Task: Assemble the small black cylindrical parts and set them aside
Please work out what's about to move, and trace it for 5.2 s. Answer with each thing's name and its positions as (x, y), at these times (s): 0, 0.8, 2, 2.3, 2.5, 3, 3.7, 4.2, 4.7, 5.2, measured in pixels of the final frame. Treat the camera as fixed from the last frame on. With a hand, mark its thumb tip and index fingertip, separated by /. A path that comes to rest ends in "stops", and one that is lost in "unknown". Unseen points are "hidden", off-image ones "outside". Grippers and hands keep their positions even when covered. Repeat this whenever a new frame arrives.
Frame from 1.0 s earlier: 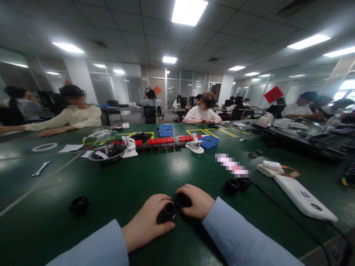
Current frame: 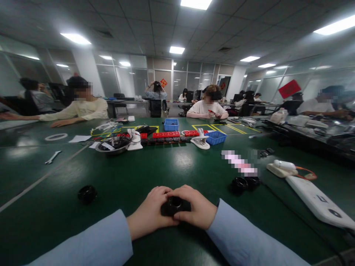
black cylindrical barrel: (168, 210) (168, 207) (209, 250) (247, 230) (256, 226) (253, 220) (252, 220) (249, 215) (251, 210) (249, 211)
black ring collar: (177, 205) (173, 204) (218, 249) (253, 227) (263, 222) (261, 217) (259, 217) (259, 213) (271, 202) (263, 203)
left hand: (176, 223)/(178, 199) (176, 217)/(176, 200) outside/(215, 244) (254, 252)/(246, 230) (269, 245)/(257, 223) (270, 238)/(254, 218) (270, 237)/(250, 215) (261, 229)/(250, 215) (268, 228)/(249, 209) (263, 223)/(250, 206)
right hand: (177, 219)/(166, 196) (162, 223)/(166, 187) outside/(206, 252) (247, 233)/(243, 212) (267, 233)/(255, 211) (269, 229)/(254, 208) (268, 229)/(251, 210) (251, 215)/(251, 200) (267, 201)/(269, 191) (260, 204)/(262, 195)

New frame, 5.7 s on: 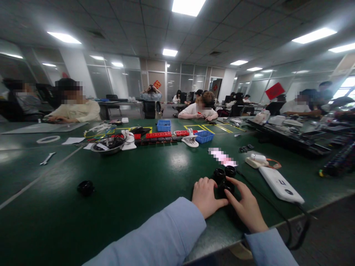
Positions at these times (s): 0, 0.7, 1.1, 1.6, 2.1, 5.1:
black cylindrical part with collar: (85, 188) (85, 188) (93, 179) hidden hidden (157, 209)
left hand: (228, 199)/(216, 189) (93, 171)/(72, 159) (106, 174)/(102, 173) (104, 173)/(102, 175) (139, 162)/(136, 165) unknown
right hand: (228, 189)/(227, 178) (237, 185)/(239, 178) (238, 185)/(240, 179) (236, 185)/(238, 181) (239, 186)/(240, 181) (149, 213)/(152, 189)

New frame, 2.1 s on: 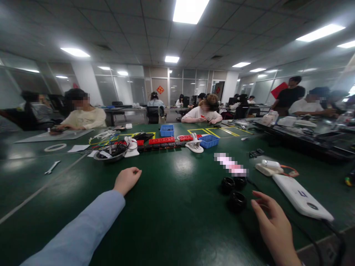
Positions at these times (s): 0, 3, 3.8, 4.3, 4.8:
right hand: (252, 200)/(253, 193) (152, 231)/(155, 202) (161, 228)/(164, 214) (166, 230)/(164, 218) (162, 222)/(161, 216)

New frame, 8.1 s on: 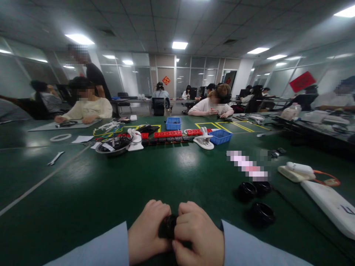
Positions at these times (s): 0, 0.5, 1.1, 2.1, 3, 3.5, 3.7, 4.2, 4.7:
left hand: (172, 238)/(166, 228) (176, 239)/(170, 225) (170, 237)/(169, 227) (176, 241)/(167, 226) (176, 239)/(166, 230) (178, 242)/(169, 226) (171, 239)/(167, 228) (175, 241)/(168, 230) (178, 240)/(173, 224)
right hand: (175, 243)/(184, 250) (167, 229)/(170, 215) (176, 239)/(162, 228) (165, 237)/(172, 214) (180, 239)/(167, 243) (165, 241)/(166, 221) (170, 235)/(167, 227) (176, 243)/(169, 256) (169, 238)/(162, 221)

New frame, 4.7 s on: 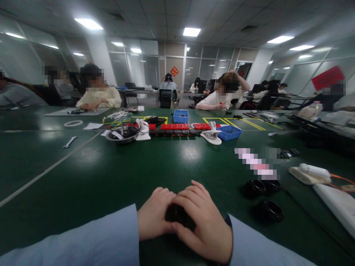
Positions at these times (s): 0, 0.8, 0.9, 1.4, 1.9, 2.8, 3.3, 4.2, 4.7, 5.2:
left hand: (183, 225)/(178, 211) (178, 221)/(174, 216) (179, 224)/(175, 215) (178, 223)/(178, 212) (176, 224)/(178, 214) (178, 229)/(184, 207) (181, 231)/(184, 206) (182, 232)/(184, 202) (182, 231)/(185, 201) (176, 226)/(184, 202)
right hand: (177, 223)/(171, 206) (185, 231)/(174, 232) (183, 231)/(176, 238) (181, 222)/(171, 208) (179, 220)/(173, 211) (170, 236)/(171, 242) (172, 221)/(174, 201) (184, 225)/(169, 228) (179, 216)/(172, 198) (175, 214)/(172, 208)

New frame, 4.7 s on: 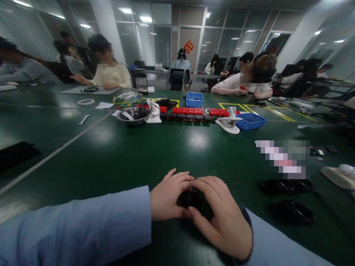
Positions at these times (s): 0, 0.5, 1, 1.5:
black cylindrical part with collar: (191, 199) (188, 200) (184, 199) (184, 197)
left hand: (193, 218)/(198, 189) (187, 212)/(196, 190) (190, 213)/(195, 193) (192, 213)/(197, 190)
right hand: (194, 206)/(188, 187) (189, 202)/(185, 196) (195, 207)/(179, 201) (198, 210)/(183, 213)

